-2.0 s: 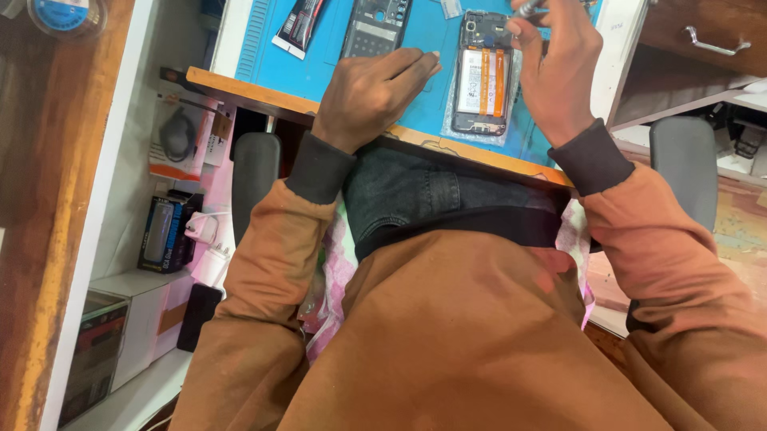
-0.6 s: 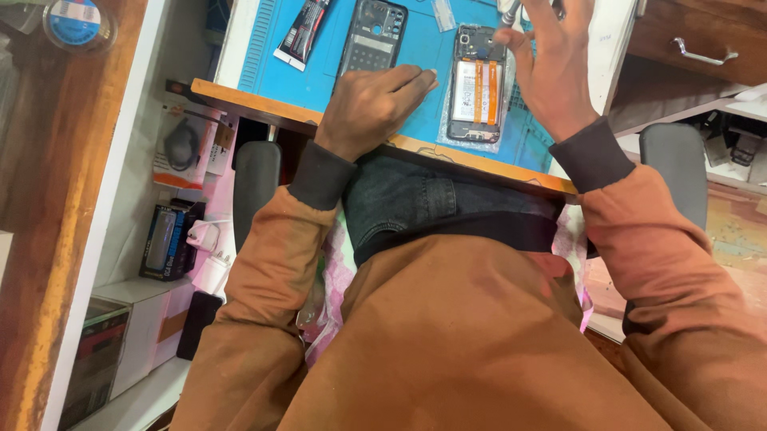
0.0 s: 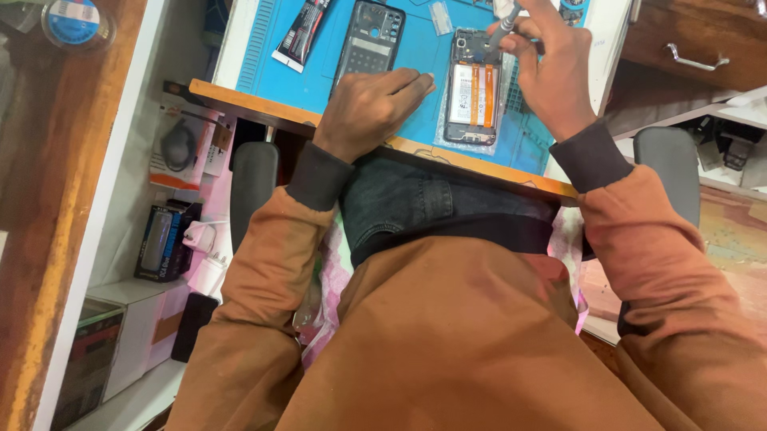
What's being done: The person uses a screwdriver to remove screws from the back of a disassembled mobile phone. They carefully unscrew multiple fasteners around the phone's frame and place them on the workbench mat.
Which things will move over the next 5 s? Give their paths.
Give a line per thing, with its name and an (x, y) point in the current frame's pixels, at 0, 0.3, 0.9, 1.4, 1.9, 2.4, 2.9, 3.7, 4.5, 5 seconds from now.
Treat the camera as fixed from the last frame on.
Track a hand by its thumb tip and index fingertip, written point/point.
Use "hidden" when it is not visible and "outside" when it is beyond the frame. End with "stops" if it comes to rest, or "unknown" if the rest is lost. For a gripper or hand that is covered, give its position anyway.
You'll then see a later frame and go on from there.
silver precision screwdriver: (505, 26) (503, 28) (512, 22) (512, 19) (511, 23) (518, 19) (536, 13) (531, 11) (498, 33) (491, 43)
right hand: (508, 33)/outside (505, 39)/outside (497, 39)/outside (500, 32)/outside (505, 40)/outside (504, 38)/outside (516, 16)/outside (463, 88)/(492, 33) (496, 51)/outside (478, 65)/outside

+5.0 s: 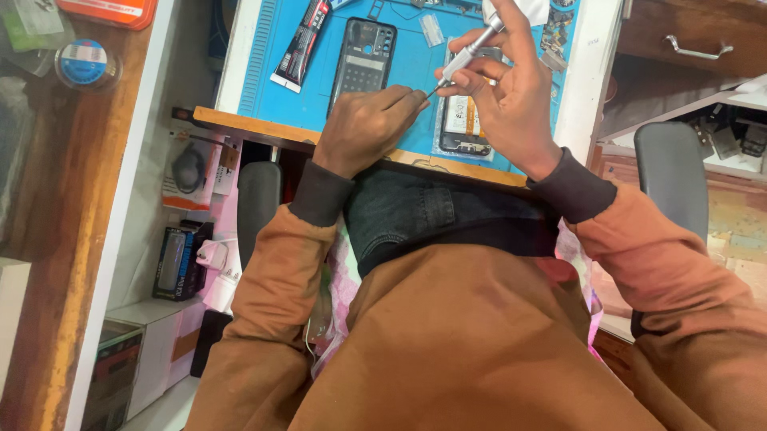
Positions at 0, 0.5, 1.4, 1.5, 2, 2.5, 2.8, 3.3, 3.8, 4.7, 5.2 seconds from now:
silver precision screwdriver: (469, 53) (471, 51) (493, 14) (492, 16) (492, 18) (490, 11) (471, 13) (450, 17) (450, 13) (449, 10) (471, 2)
left hand: (423, 106)/(419, 98) (423, 106)/(415, 99) (417, 127)/(430, 114) (417, 126)/(429, 114) (423, 128)/(432, 116) (432, 116)/(431, 107) (446, 86)/(443, 75) (452, 86)/(448, 77) (452, 89)/(452, 86) stops
right hand: (459, 73)/(495, 4) (464, 68)/(502, 1) (478, 21)/outside (478, 23)/outside (477, 25)/outside (473, 21)/(494, 1) (459, 34)/outside (455, 23)/(446, 10) (460, 14)/outside (456, 18)/outside (475, 5)/outside

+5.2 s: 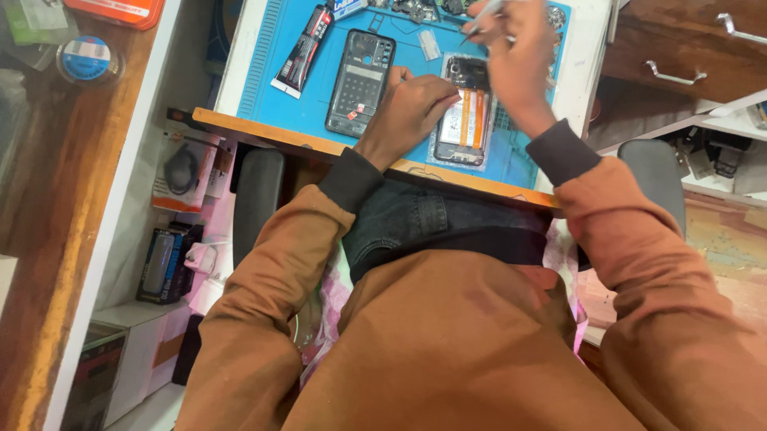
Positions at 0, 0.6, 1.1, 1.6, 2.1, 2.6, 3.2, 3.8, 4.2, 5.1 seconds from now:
silver precision screwdriver: (483, 14) (508, 53) (503, 57) (503, 58) (514, 50) (494, 45) (476, 48) (465, 38) (458, 40) (452, 45)
left hand: (457, 98)/(455, 95) (461, 100)/(458, 93) (462, 101)/(463, 93) (462, 103)/(462, 93) (458, 99)/(455, 94) (447, 99)/(441, 99) (449, 103)/(440, 105) (449, 115)/(438, 114) stops
right hand: (486, 17)/outside (497, 68)/(550, 13) (493, 74)/(545, 19) (491, 74)/(545, 18) (503, 67)/(556, 13) (480, 57)/(523, 15) (459, 63)/(482, 18) (459, 56)/(465, 4) (453, 56)/(451, 15) (460, 59)/(446, 15)

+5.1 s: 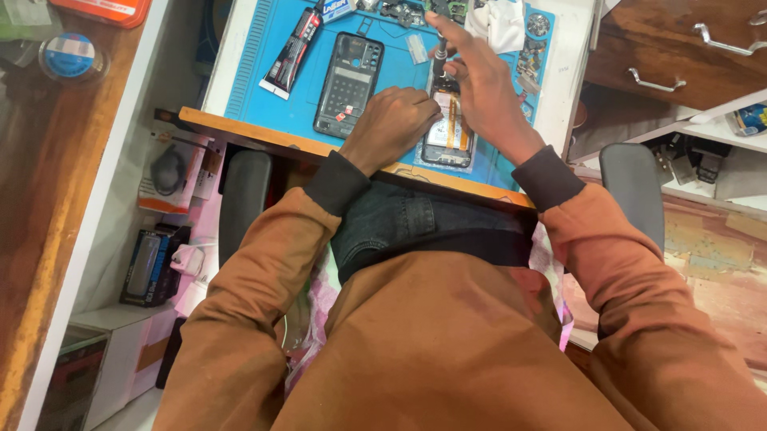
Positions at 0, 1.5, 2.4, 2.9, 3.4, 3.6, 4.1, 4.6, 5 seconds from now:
silver precision screwdriver: (441, 50) (444, 65) (482, 70) (481, 69) (482, 69) (484, 69) (497, 57) (517, 33) (525, 62)
left hand: (438, 118)/(429, 117) (441, 115)/(431, 111) (439, 105)/(436, 99) (440, 106)/(437, 99) (439, 106)/(438, 99) (439, 107)/(439, 97) (435, 103)/(434, 96) (434, 108)/(431, 105) (425, 110)/(438, 107)
right hand: (449, 64)/(435, 21) (450, 74)/(442, 29) (466, 81)/(519, 33) (465, 83)/(518, 34) (466, 83)/(519, 34) (468, 83)/(520, 33) (478, 70)/(534, 23) (498, 47)/(554, 4) (510, 71)/(560, 25)

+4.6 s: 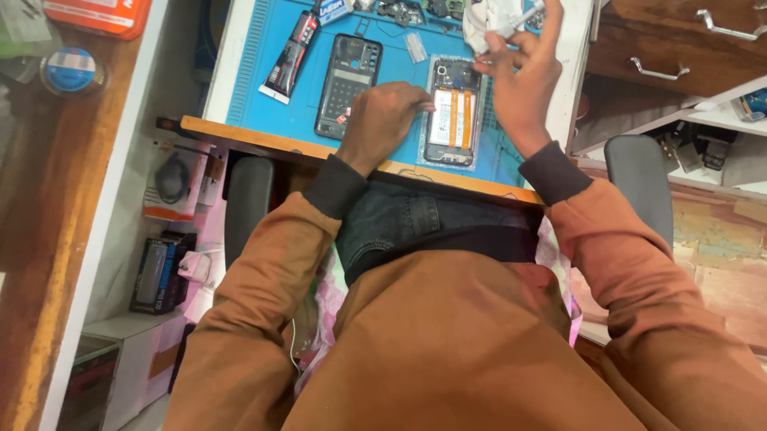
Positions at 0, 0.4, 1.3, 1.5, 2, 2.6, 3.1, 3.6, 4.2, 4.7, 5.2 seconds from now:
silver precision screwdriver: (512, 26) (521, 55) (498, 50) (490, 51) (497, 52) (496, 50) (490, 55) (497, 49) (483, 58) (440, 70) (538, 21)
left hand: (430, 105)/(427, 101) (422, 107)/(434, 103) (424, 112)/(433, 100) (427, 112)/(432, 104) (434, 114)/(431, 103) (433, 114)/(430, 104) (438, 113)/(431, 104) (399, 73)/(390, 80) (402, 81)/(391, 87) (404, 84)/(394, 86) (416, 114)/(416, 116)
right hand: (493, 41)/outside (506, 64)/(555, 17) (486, 63)/(512, 12) (494, 64)/(493, 20) (487, 65)/(511, 13) (483, 72)/(508, 17) (493, 65)/(499, 16) (480, 65)/(510, 11) (466, 73)/(511, 19) (432, 85)/(461, 22) (529, 26)/outside

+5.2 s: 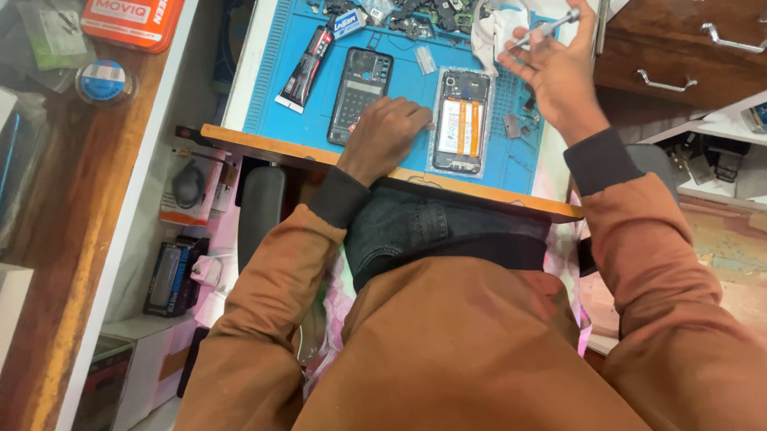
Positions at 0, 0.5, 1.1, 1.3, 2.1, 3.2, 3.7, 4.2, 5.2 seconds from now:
silver precision screwdriver: (542, 31) (518, 34) (509, 35) (511, 35) (519, 45) (516, 47) (497, 45) stops
right hand: (534, 35)/outside (502, 48)/outside (488, 50)/outside (493, 51)/outside (505, 60)/(551, 9) (503, 61)/(545, 11) (489, 64)/(509, 8) (490, 63)/(501, 10) (491, 60)/(492, 16)

